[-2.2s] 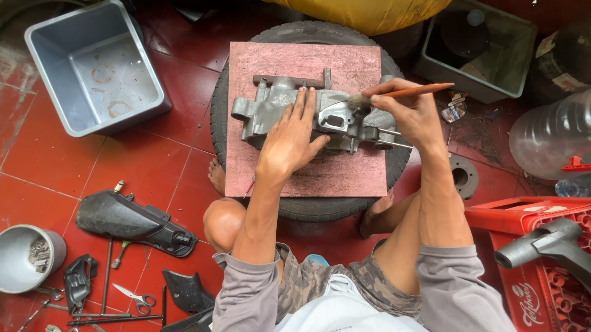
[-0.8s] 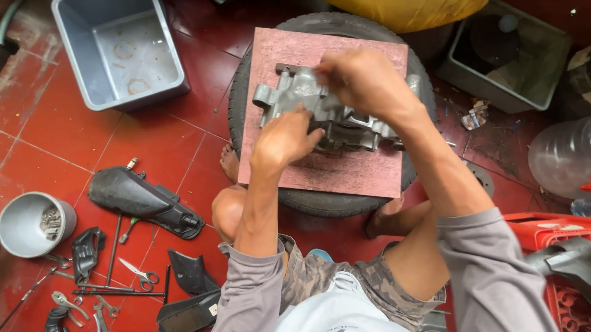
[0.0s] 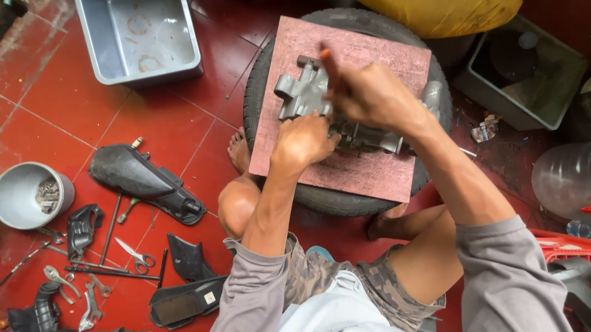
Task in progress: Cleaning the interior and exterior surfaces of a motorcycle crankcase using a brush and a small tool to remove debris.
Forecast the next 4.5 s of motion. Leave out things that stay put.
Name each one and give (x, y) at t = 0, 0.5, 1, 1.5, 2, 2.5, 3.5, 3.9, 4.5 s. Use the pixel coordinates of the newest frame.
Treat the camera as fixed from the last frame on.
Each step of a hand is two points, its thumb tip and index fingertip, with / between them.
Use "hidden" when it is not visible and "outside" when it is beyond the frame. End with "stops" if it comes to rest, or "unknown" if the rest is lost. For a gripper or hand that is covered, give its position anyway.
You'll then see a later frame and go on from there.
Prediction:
orange-handled paintbrush: (332, 76) (346, 75) (358, 94) (365, 80) (345, 79) (352, 77) (355, 75) (322, 76) (311, 77)
left hand: (335, 138)/(324, 126) (336, 138)/(332, 116) (336, 137)/(328, 112) (337, 135)/(327, 119) (336, 135)/(328, 117) (334, 138)/(325, 127) (336, 134)/(323, 132) (328, 135)/(316, 140) (327, 137)/(310, 146)
right hand: (331, 103)/(341, 98) (340, 105)/(349, 103) (354, 93)/(357, 96) (358, 79)/(365, 90) (330, 94)/(342, 96) (338, 106)/(355, 107) (340, 88)/(341, 81) (322, 94)/(334, 98) (311, 92)/(319, 90)

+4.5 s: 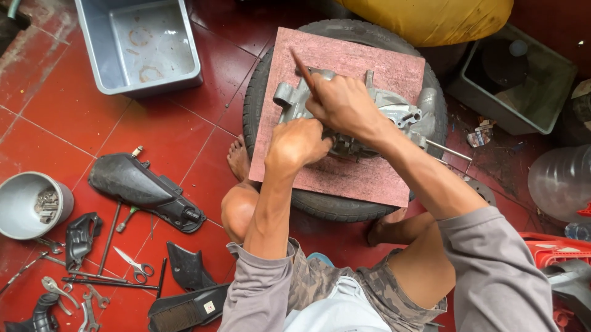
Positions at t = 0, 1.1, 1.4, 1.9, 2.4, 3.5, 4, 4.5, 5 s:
orange-handled paintbrush: (310, 83) (360, 84) (377, 76) (342, 112) (458, 148) (455, 143) (457, 145) (448, 143) (458, 146)
left hand: (326, 141)/(309, 150) (325, 140)/(309, 148) (325, 141)/(310, 148) (328, 143)/(317, 141) (353, 116)/(355, 94) (380, 125)/(379, 123) stops
right hand: (310, 97)/(318, 96) (348, 91)/(361, 102) (363, 78)/(371, 90) (343, 101)/(349, 105) (436, 131)/(439, 122) (435, 126)/(419, 132) (443, 129)/(427, 133) (428, 130)/(412, 138) (435, 127)/(421, 132)

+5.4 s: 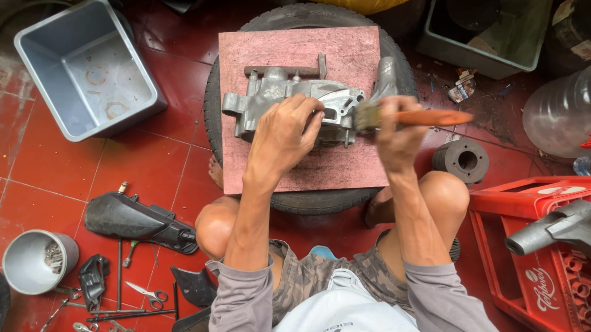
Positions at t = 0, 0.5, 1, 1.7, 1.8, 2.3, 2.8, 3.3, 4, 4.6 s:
orange-handled paintbrush: (408, 117) (417, 108) (407, 81) (403, 99) (410, 99) (420, 98) (410, 101) (406, 101) (417, 101) (417, 86)
right hand: (387, 101)/(380, 107) (389, 99)/(379, 114) (391, 66)/(385, 92) (377, 79)/(379, 94) (389, 75)/(384, 93) (407, 76)/(390, 95) (393, 79)/(384, 94) (386, 81)/(377, 97) (401, 75)/(388, 89) (399, 64)/(391, 70)

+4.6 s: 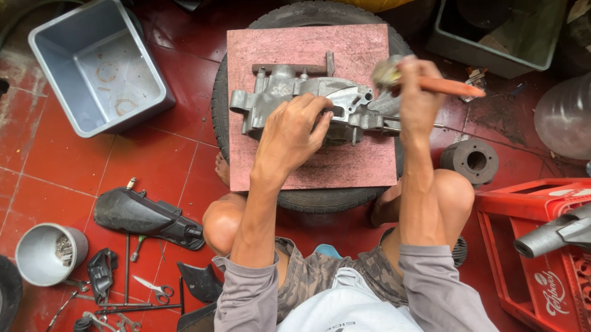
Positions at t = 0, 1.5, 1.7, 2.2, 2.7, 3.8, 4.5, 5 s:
orange-handled paintbrush: (425, 83) (427, 102) (427, 102) (428, 103) (432, 108) (413, 88) (435, 95) (432, 95)
right hand: (407, 60)/(399, 66) (414, 78)/(403, 85) (415, 77)/(403, 84) (413, 78)/(402, 85) (414, 80)/(404, 90) (380, 83)/(378, 93) (418, 73)/(405, 84) (413, 76)/(401, 86)

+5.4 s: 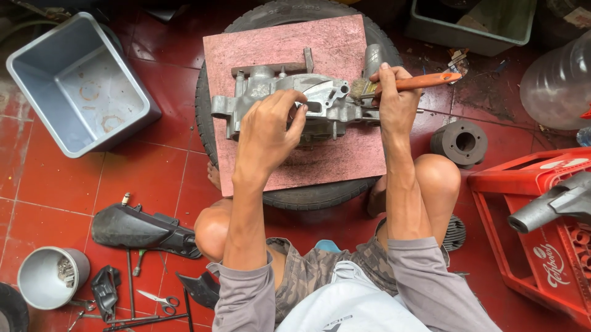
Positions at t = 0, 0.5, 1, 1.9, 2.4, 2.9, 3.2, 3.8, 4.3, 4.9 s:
orange-handled paintbrush: (404, 84) (406, 84) (411, 89) (405, 93) (413, 92) (370, 126) (372, 130) (394, 129) (390, 127) (388, 125)
left hand: (301, 107)/(304, 102) (300, 108)/(303, 102) (300, 109)/(302, 105) (298, 107)/(302, 103) (300, 107)/(302, 103) (299, 107)/(301, 103) (298, 108)/(301, 105) (294, 108)/(295, 104) (296, 110)/(288, 111) (294, 108)/(292, 105)
right hand: (383, 66)/(373, 78) (387, 66)/(376, 78) (391, 70)/(379, 84) (386, 68)/(376, 81) (397, 67)/(385, 78) (347, 98)/(345, 110) (353, 104)/(347, 114) (376, 103)/(365, 112) (363, 115)/(358, 116) (360, 124)/(351, 123)

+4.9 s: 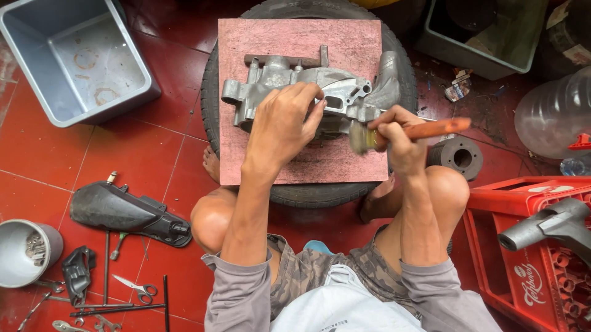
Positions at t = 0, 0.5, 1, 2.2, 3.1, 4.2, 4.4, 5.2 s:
orange-handled paintbrush: (408, 133) (372, 132) (386, 82) (373, 40) (450, 38) (419, 32) (371, 45) (348, 125)
left hand: (321, 102)/(319, 99) (316, 102)/(316, 101) (281, 78)/(290, 55) (294, 99)/(306, 72) (311, 93)/(315, 75) (317, 103)/(316, 101) (315, 104)/(315, 100) (279, 66)/(283, 71)
right hand: (380, 128)/(370, 125) (355, 112)/(349, 99) (352, 85)/(362, 61) (355, 51)/(378, 31) (437, 34)/(465, 25) (411, 41)/(423, 19) (368, 47)/(365, 20) (334, 132)/(340, 123)

